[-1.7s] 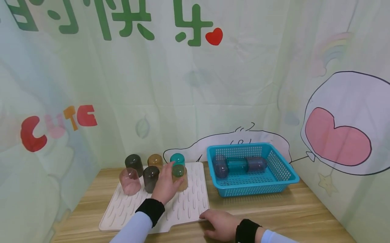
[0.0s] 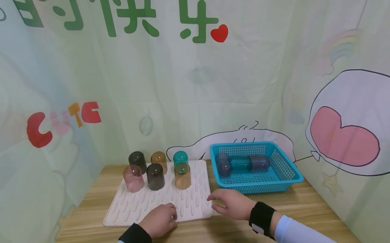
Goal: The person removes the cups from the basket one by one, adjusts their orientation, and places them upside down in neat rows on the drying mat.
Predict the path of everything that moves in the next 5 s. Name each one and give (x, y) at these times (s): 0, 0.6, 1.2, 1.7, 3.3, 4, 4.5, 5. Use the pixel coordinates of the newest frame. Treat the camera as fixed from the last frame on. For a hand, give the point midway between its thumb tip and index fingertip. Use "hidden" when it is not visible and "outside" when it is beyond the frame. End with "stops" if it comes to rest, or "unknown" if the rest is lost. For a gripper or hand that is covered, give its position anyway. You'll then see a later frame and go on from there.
translucent pink cup: (260, 163) (260, 163) (260, 163) (259, 163) (261, 170) (255, 162) (245, 160) (233, 167)
right hand: (203, 202) (230, 162) (246, 157) (256, 160) (257, 161) (249, 161) (241, 156) (230, 162)

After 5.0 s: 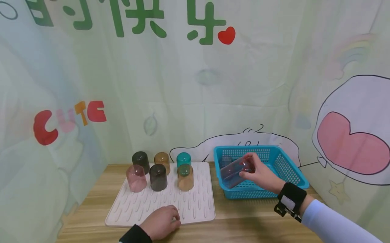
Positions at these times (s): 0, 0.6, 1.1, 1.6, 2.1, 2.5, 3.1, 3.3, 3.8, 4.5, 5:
translucent pink cup: (236, 171) (216, 192) (206, 199) (203, 201) (188, 199) (158, 190) (132, 194) stops
left hand: (173, 221) (187, 192) (203, 194) (201, 197) (183, 193) (150, 186) (123, 188) (124, 188) (126, 188) (130, 181) (165, 198)
right hand: (233, 165) (211, 181) (201, 187) (195, 191) (198, 201) (201, 219) (202, 221) stops

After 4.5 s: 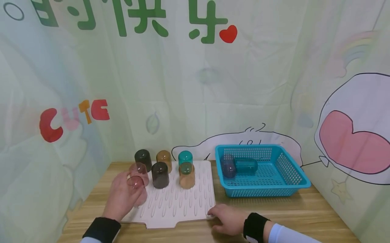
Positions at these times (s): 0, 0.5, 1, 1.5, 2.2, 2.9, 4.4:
left hand: (133, 178) (166, 195) (182, 215) (183, 218) stops
right hand: (203, 220) (203, 220) (203, 219) (207, 196) (237, 157) (243, 163) (244, 163)

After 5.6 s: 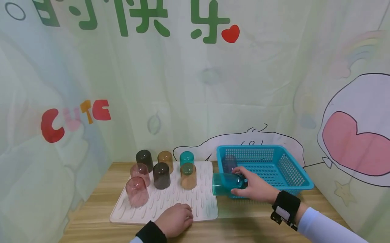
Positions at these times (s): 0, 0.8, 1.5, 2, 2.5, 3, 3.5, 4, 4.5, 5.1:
translucent teal cup: (229, 184) (209, 199) (207, 203) (205, 204) (184, 192) (162, 189) (161, 191) stops
left hand: (186, 219) (192, 188) (206, 205) (201, 203) (178, 190) (153, 184) (152, 187) (154, 189) (154, 188) (172, 188)
right hand: (224, 180) (205, 191) (200, 193) (199, 195) (202, 207) (204, 215) stops

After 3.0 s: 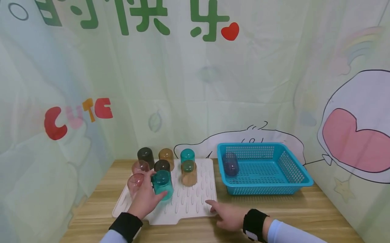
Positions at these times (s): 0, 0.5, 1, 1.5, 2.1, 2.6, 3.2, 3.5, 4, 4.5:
left hand: (154, 181) (153, 184) (155, 186) (155, 185) (173, 185) (185, 210) (186, 216) stops
right hand: (204, 211) (205, 212) (205, 212) (205, 213) (205, 213) (205, 214) (205, 205) (211, 188) (228, 164) (228, 160)

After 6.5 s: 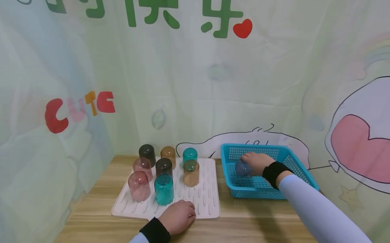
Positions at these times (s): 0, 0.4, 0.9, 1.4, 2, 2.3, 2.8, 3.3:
translucent pink cup: (244, 167) (246, 164) (235, 169) (214, 184) (206, 192) (201, 189) (191, 189) hidden
left hand: (188, 217) (188, 216) (193, 197) (196, 174) (196, 178) (191, 176) (184, 177) unknown
right hand: (236, 167) (236, 164) (224, 166) (205, 180) (198, 186) (201, 189) (204, 205) unknown

